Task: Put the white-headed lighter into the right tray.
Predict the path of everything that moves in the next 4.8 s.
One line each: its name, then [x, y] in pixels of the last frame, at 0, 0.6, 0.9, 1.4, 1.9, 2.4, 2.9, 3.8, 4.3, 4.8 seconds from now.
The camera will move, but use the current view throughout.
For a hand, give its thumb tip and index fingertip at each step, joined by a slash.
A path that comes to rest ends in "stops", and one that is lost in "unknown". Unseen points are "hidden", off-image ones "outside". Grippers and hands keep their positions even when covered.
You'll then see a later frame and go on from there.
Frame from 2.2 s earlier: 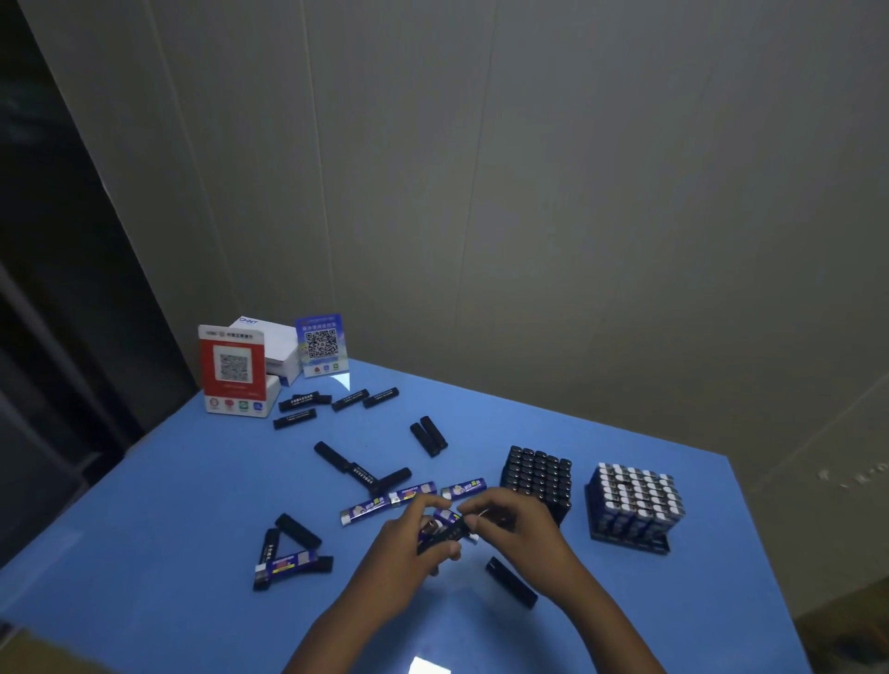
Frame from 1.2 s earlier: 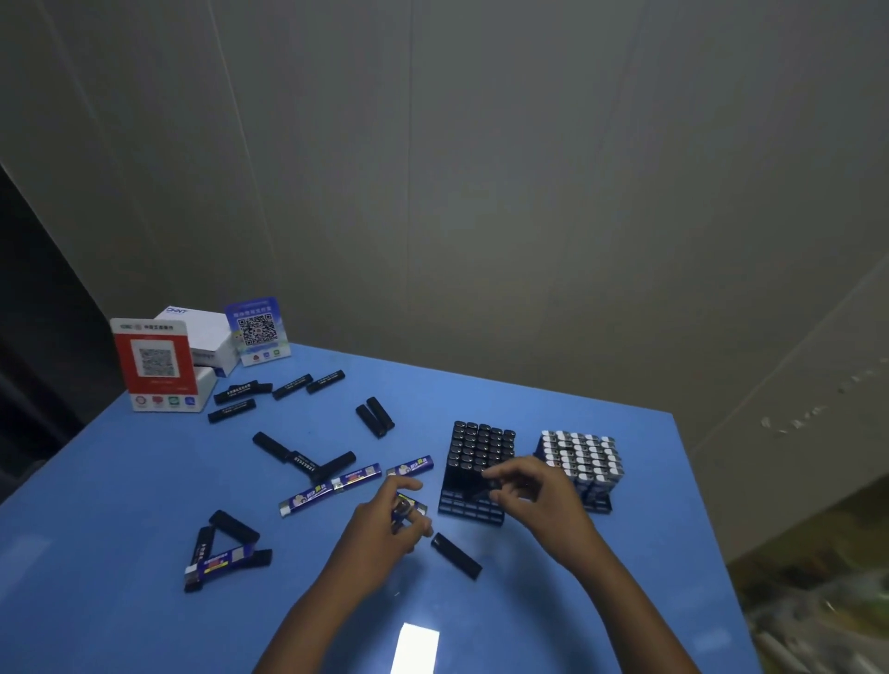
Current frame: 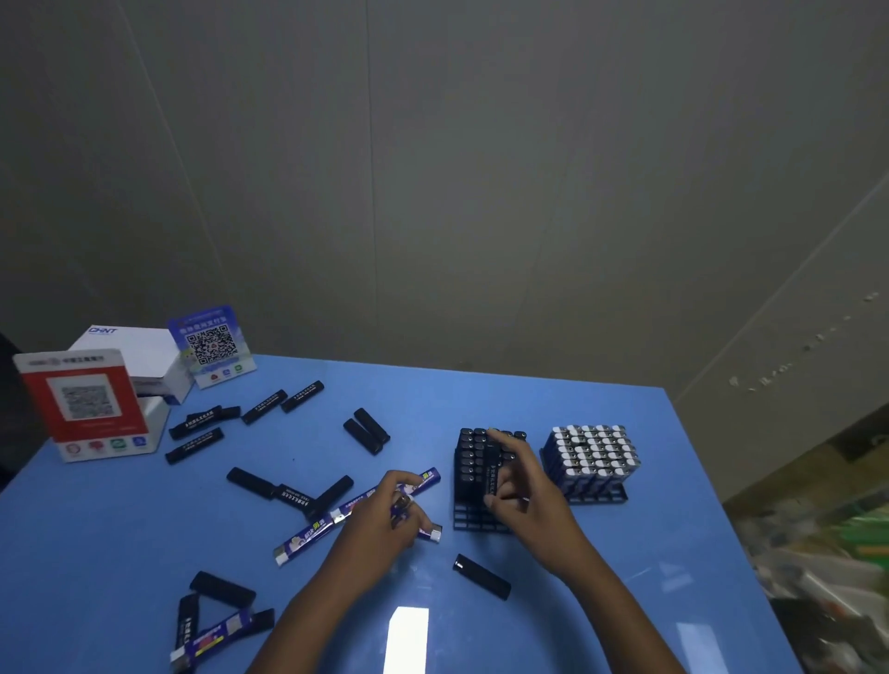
black lighter: [492, 470] [519, 473] [542, 485] [484, 491] [471, 489] [470, 490] hidden hidden hidden hidden
white-headed blue lighter: [400, 506] [410, 511] [420, 512] [402, 516] [391, 516] [397, 519] [477, 508] [668, 483] [646, 475] [640, 476]
left hand: [415, 509]/[422, 485] [426, 510]/[433, 488] [436, 514]/[442, 489] [412, 522]/[423, 494] [395, 529]/[410, 493] [417, 532]/[411, 492] [500, 535]/[489, 482] [609, 507]/[561, 449] [594, 487]/[552, 434] [590, 494]/[546, 444]
right hand: [492, 498]/[488, 435] [516, 482]/[518, 469] [536, 482]/[548, 476] [481, 495]/[490, 491] [475, 494]/[481, 491] [473, 491]/[475, 490] [492, 494]/[500, 489] [667, 488]/[675, 486] [648, 478]/[656, 475] [648, 479]/[650, 481]

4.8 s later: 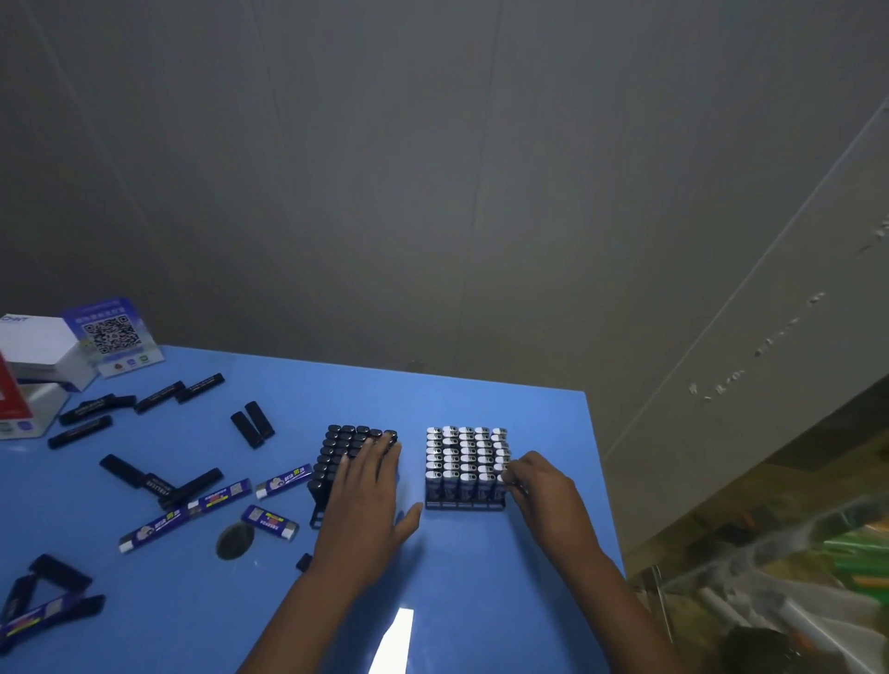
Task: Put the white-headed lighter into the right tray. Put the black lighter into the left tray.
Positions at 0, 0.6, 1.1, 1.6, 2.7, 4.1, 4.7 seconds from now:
white-headed blue lighter: [35, 616] [35, 616] [35, 616] [35, 616] [77, 594] [140, 542] [164, 510]
black lighter: [60, 573] [60, 573] [60, 573] [60, 573] [123, 535] [169, 523] [195, 500]
black lighter: [19, 595] [19, 595] [19, 595] hidden [100, 558] hidden hidden
left hand: [417, 498]/[395, 444] [331, 523]/[299, 447] outside outside [45, 612]/[80, 538] [121, 542]/[131, 519] [169, 515]/[169, 511]
right hand: [511, 486]/[510, 488] [406, 503]/[435, 432] [160, 645]/[226, 524] outside/[72, 534] [130, 501]/[160, 450] [176, 501]/[211, 462] [193, 487]/[214, 457]

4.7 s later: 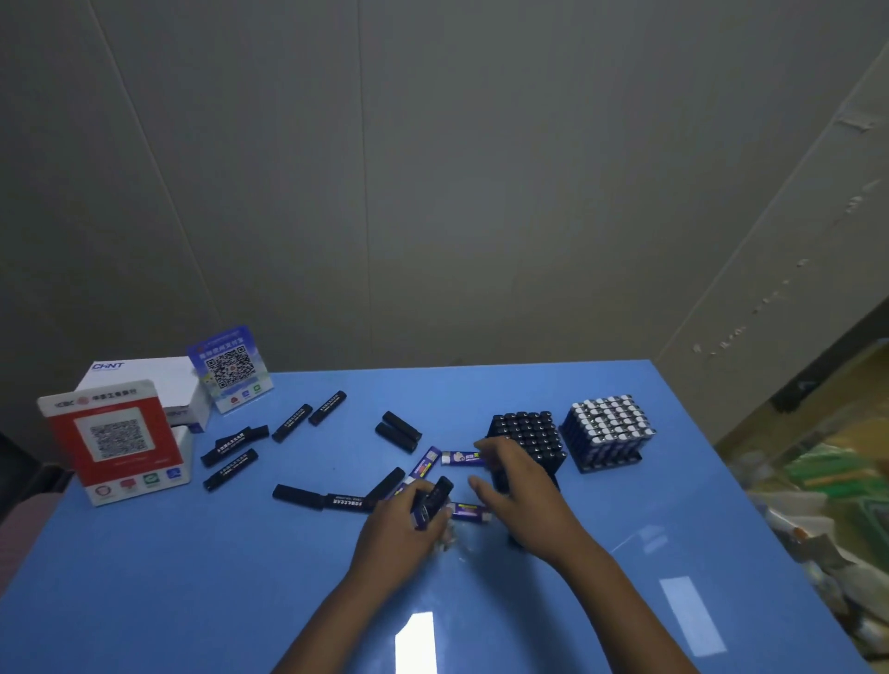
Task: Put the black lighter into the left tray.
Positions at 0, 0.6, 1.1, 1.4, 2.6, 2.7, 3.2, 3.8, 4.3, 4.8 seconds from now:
white-headed blue lighter: [421, 509] [550, 516] [509, 526] [496, 515] [477, 497] [480, 496] [482, 493] [516, 471] [539, 477] [628, 420]
black lighter: [438, 496] [570, 504] [567, 469] [562, 475] [534, 463] [533, 464] [534, 465] hidden hidden hidden
left hand: [450, 506]/[442, 504] [587, 518]/[558, 505] [536, 522]/[526, 518] [525, 507]/[516, 507] [503, 489]/[494, 486] [506, 489]/[496, 484] [512, 493]/[498, 484] [540, 479]/[521, 466] [546, 481]/[530, 456] [599, 483]/[589, 471]
right hand: [471, 476]/[472, 449] [576, 491]/[580, 487] [578, 488]/[564, 440] [567, 488]/[557, 455] [530, 463]/[548, 458] [533, 464]/[543, 458] [542, 471]/[553, 472] [534, 456]/[536, 457] [550, 473]/[554, 469] [651, 428]/[643, 425]

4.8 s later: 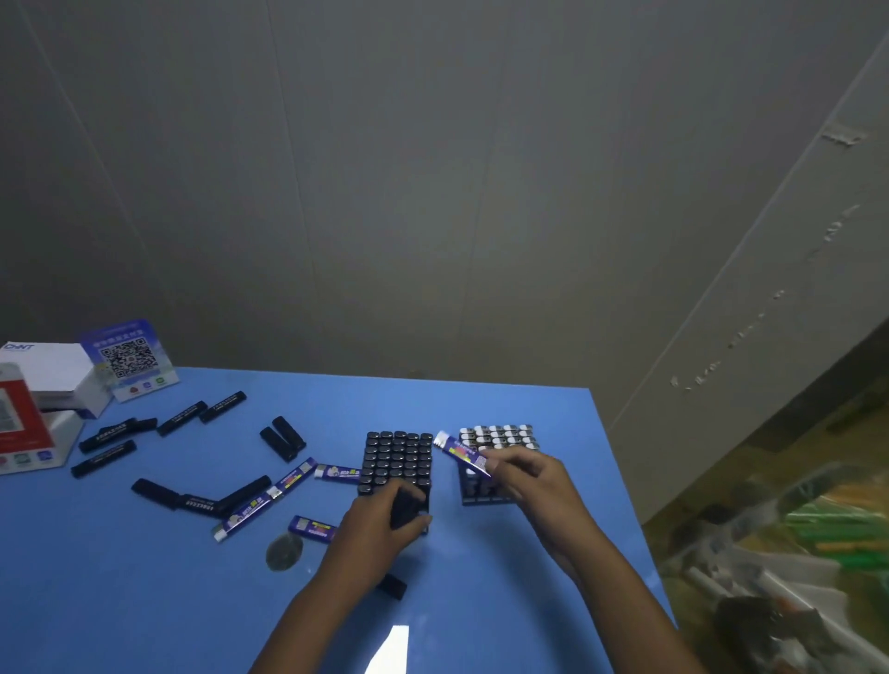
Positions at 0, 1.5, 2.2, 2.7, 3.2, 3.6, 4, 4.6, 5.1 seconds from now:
white-headed blue lighter: [463, 453] [490, 478] [479, 473] hidden hidden hidden hidden hidden hidden
black lighter: [406, 506] [426, 516] [427, 510] [446, 517] [482, 552] [500, 543] [458, 549] [387, 532] [410, 496]
black lighter: hidden hidden hidden [434, 514] [470, 560] [411, 612] [355, 614] [274, 577] [309, 546]
left hand: [430, 519]/[421, 505] [450, 520]/[439, 511] [453, 516]/[442, 501] [474, 527]/[456, 504] [522, 579]/[497, 539] [461, 623]/[435, 592] [399, 622]/[380, 592] [317, 590]/[306, 565] [345, 553]/[334, 534]
right hand: [486, 466]/[478, 460] [496, 486]/[495, 477] [490, 486]/[484, 490] [487, 487]/[483, 480] [496, 557]/[502, 545] [532, 545]/[533, 533] [469, 560]/[466, 482] [392, 532]/[386, 504] [408, 504]/[408, 495]

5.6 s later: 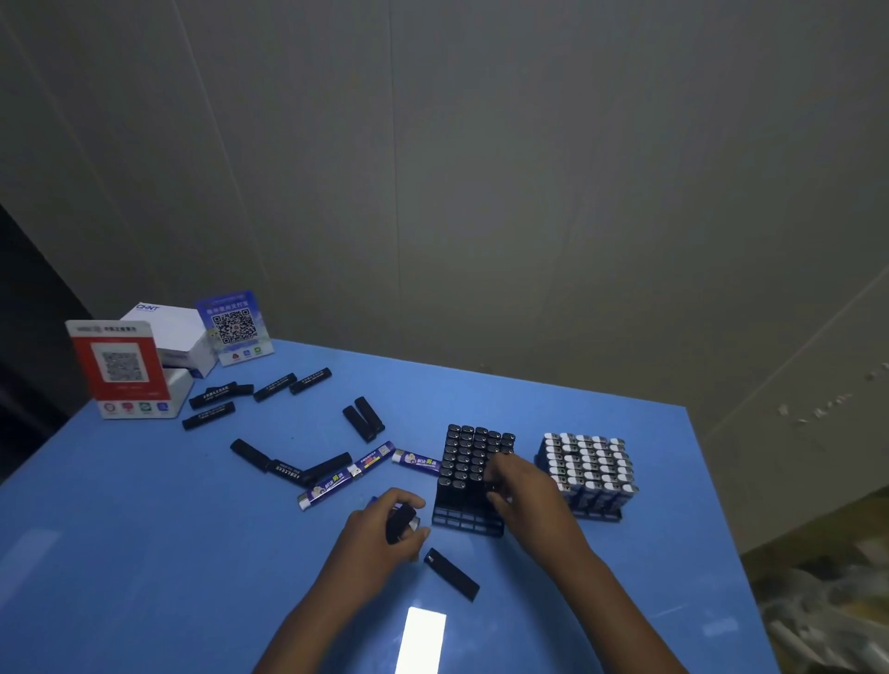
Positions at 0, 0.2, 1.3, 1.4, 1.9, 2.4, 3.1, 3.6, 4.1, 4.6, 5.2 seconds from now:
black lighter: [399, 521] [398, 524] [448, 525] [452, 527] [508, 503] [502, 498] [481, 486] hidden hidden hidden hidden
bunch of black lighters: [242, 393] [242, 393] [242, 393] [242, 393] [242, 393] [242, 393] [242, 393] [242, 393] [242, 393] [252, 385] [300, 377]
left hand: [424, 531]/[422, 511] [421, 532]/[421, 512] [470, 538]/[469, 512] [473, 541]/[472, 513] [433, 504]/[417, 449] [425, 512]/[398, 444] [399, 511]/[375, 446] [310, 510]/[277, 450] [216, 454]/[196, 403] [219, 416]/[225, 372] [281, 373]/[295, 355]
right hand: [494, 494]/[491, 483] [492, 499]/[486, 494] [459, 523]/[460, 506] [461, 527]/[460, 510] [498, 513]/[497, 498] [498, 507]/[502, 499] [478, 482]/[488, 483] [392, 470]/[403, 413] [304, 431]/[322, 384] [308, 411]/[327, 377] [339, 415]/[351, 384]

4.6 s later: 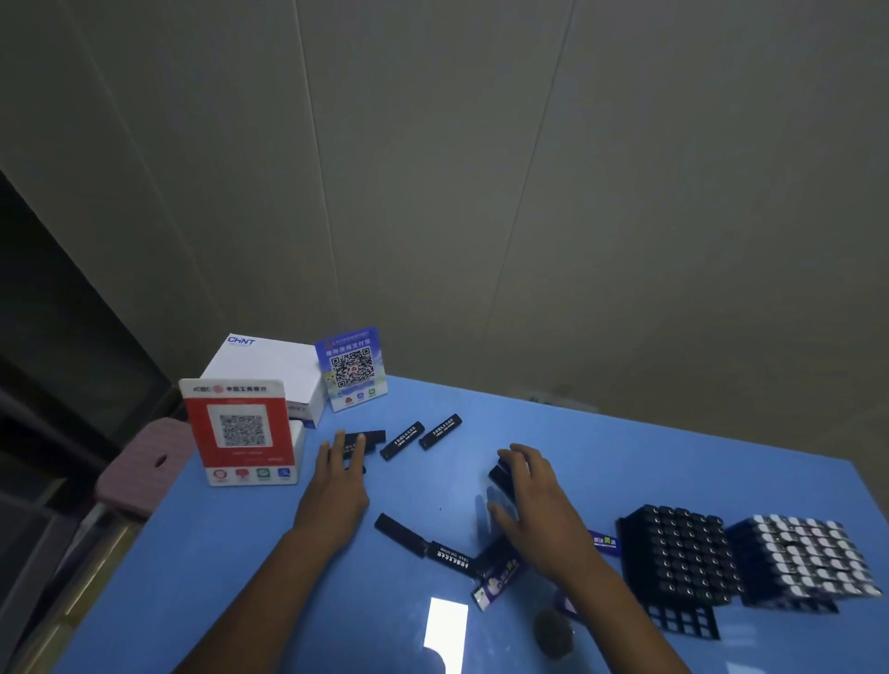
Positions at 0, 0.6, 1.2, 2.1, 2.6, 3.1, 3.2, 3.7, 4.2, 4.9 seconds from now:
white-headed blue lighter: [495, 584] [495, 584] [495, 584] [495, 584] [510, 637] [525, 646] stops
bunch of black lighters: [381, 441] [431, 429] [492, 495] [480, 531] [483, 532] [490, 528] [492, 528] [508, 548] [496, 540] [498, 535]
black lighter: [401, 535] [401, 535] [401, 535] [435, 581] [480, 620] [481, 597] [485, 597] [492, 598] hidden hidden
left hand: [353, 485]/[354, 429] [415, 428]/[425, 404] [514, 529]/[508, 481] [454, 588]/[424, 507] [487, 620]/[481, 543] [501, 604]/[459, 507] [502, 606]/[470, 508] [505, 605]/[504, 512] [474, 585]/[476, 544] [469, 625]/[468, 570]
right hand: [489, 495]/[500, 449] [519, 495]/[525, 455] [571, 507]/[581, 471] [556, 540]/[568, 497] [560, 533]/[571, 488] [575, 546]/[584, 501] [576, 545]/[584, 502] [582, 545]/[589, 498] [590, 540]/[602, 488] [595, 549]/[605, 503]

